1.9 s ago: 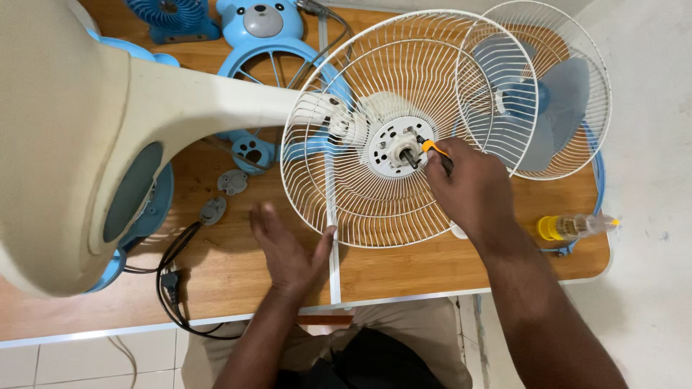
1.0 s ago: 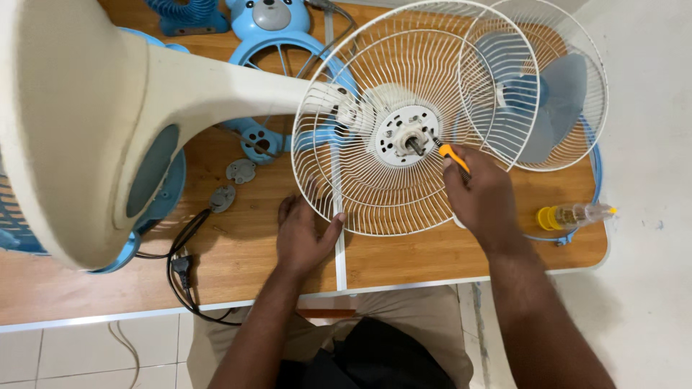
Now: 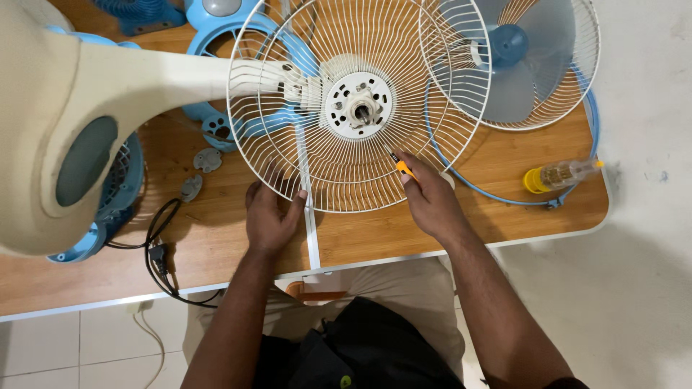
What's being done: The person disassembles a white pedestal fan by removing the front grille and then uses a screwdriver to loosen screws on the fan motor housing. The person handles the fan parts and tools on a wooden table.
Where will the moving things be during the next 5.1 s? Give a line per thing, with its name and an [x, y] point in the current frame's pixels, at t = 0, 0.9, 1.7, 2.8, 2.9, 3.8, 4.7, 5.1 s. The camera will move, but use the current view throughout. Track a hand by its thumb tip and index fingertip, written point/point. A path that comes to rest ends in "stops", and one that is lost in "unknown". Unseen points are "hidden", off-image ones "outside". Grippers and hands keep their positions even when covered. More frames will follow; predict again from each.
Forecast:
orange and black screwdriver: [404, 169] [393, 109] [348, 232] [360, 224] stops
right hand: [404, 176]/[397, 150] [386, 111]/[387, 94] [353, 241]/[349, 225] [347, 122]/[375, 94] [350, 121]/[374, 95] [370, 130]/[361, 88] [360, 142]/[386, 91] [359, 140]/[375, 83]

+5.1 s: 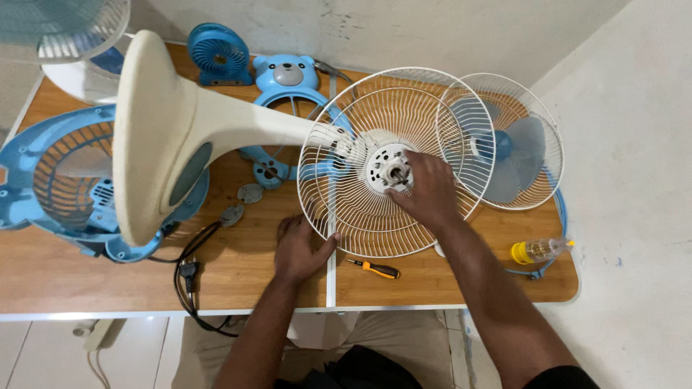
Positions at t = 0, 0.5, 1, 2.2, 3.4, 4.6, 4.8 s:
right hand: [387, 194]/[406, 153] [387, 193]/[417, 153] [391, 185]/[413, 144] [386, 186]/[408, 147] [385, 187]/[410, 135] [383, 184]/[411, 167] [396, 180]/[392, 154]

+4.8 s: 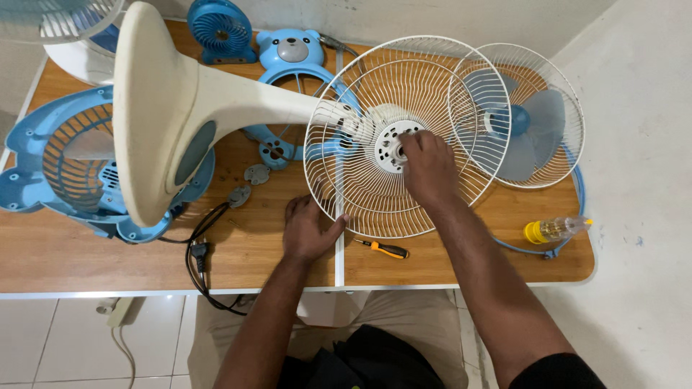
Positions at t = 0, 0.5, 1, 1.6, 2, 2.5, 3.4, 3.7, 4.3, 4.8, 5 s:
right hand: [405, 161]/[401, 133] [398, 169]/[408, 127] [390, 161]/[425, 137] [391, 164]/[408, 133] [390, 160]/[415, 140] [391, 160]/[418, 147] [397, 169]/[409, 130] [396, 168]/[414, 140] [391, 163]/[424, 130] [385, 165]/[425, 130] [387, 164]/[438, 133]

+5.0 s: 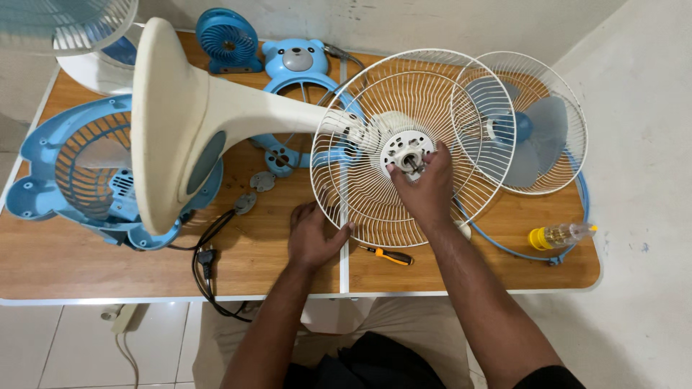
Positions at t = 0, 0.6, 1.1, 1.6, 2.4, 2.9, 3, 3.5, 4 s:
orange and black screwdriver: [388, 255] [388, 255] [388, 255] [388, 255] [388, 255] [388, 255] [388, 255] [388, 255] [379, 284]
white star-shaped lock nut: [410, 160] [408, 160] [409, 159] [406, 161] [405, 161] [407, 162] [407, 161] [412, 179] [409, 171]
left hand: [351, 225]/[326, 194] [350, 225]/[330, 200] [350, 225]/[327, 196] [349, 225]/[330, 200] [349, 226]/[328, 200] [350, 225]/[328, 201] [349, 226]/[329, 203] [347, 230]/[330, 202] [375, 319]/[388, 279]
right hand: [391, 169]/[441, 139] [387, 172]/[424, 136] [387, 167]/[426, 129] [393, 179]/[406, 145] [394, 172]/[418, 145] [394, 169]/[414, 145] [394, 169]/[414, 146] [413, 185]/[419, 167] [406, 184]/[408, 170]

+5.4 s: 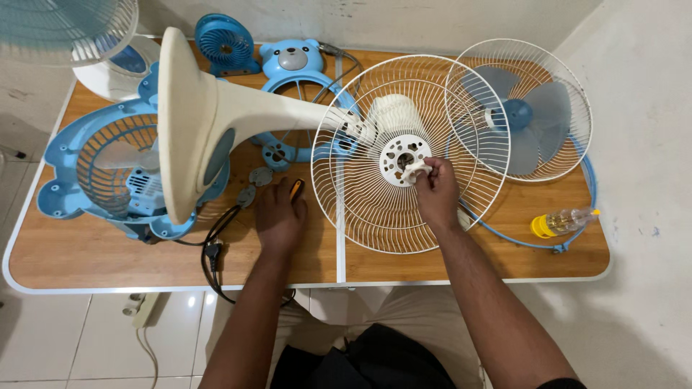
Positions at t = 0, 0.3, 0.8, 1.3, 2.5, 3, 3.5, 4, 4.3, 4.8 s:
white wire fan grille with perforated hub: [405, 160] [404, 159] [405, 161] [407, 162] [403, 171] [399, 174] [395, 196] [408, 190] [440, 150] [491, 103]
white star-shaped lock nut: [416, 171] [436, 169] [515, 196] [497, 199] stops
white pedestal fan body with motor: [241, 112] [241, 112] [241, 112] [241, 112] [241, 112] [235, 120] [229, 127] [235, 122] [238, 117] [252, 115]
left hand: [301, 197]/[287, 178] [321, 197]/[299, 182] [335, 185]/[329, 180] [319, 180]/[325, 181] [309, 185]/[311, 187] [301, 139]/[309, 100] [310, 137]/[304, 124] [306, 128]/[306, 118] [310, 141]/[311, 107] [350, 155]/[339, 118]
right hand: [420, 172]/[424, 161] [437, 167]/[444, 159] [513, 201]/[517, 193] [501, 199]/[511, 194] [493, 188]/[482, 183] [488, 179]/[479, 179] [482, 182]/[477, 184] [502, 183]/[496, 185] [526, 180]/[512, 178] [547, 168]/[536, 158]

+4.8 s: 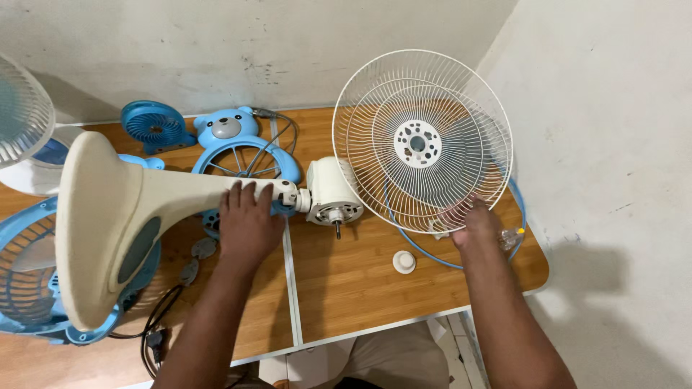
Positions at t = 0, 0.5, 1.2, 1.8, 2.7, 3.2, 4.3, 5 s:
white wire fan grille with perforated hub: [417, 144] [423, 143] [446, 145] stops
white pedestal fan body with motor: [171, 198] [168, 201] [168, 201] [160, 199] [172, 188] [167, 223] outside outside
left hand: [283, 217]/[267, 183] [316, 235]/[305, 224] [314, 253]/[305, 242] [255, 199]/[251, 173] [249, 198]/[248, 180] [269, 217]/[260, 189] [301, 311]/[279, 276] [286, 375]/[280, 327]
right hand: [477, 198]/[466, 189] [473, 194]/[463, 183] [475, 186]/[469, 184] [455, 205]/[456, 206] [380, 266]/[384, 256] [391, 249]/[392, 232] [411, 233]/[433, 173] [404, 291]/[403, 226]

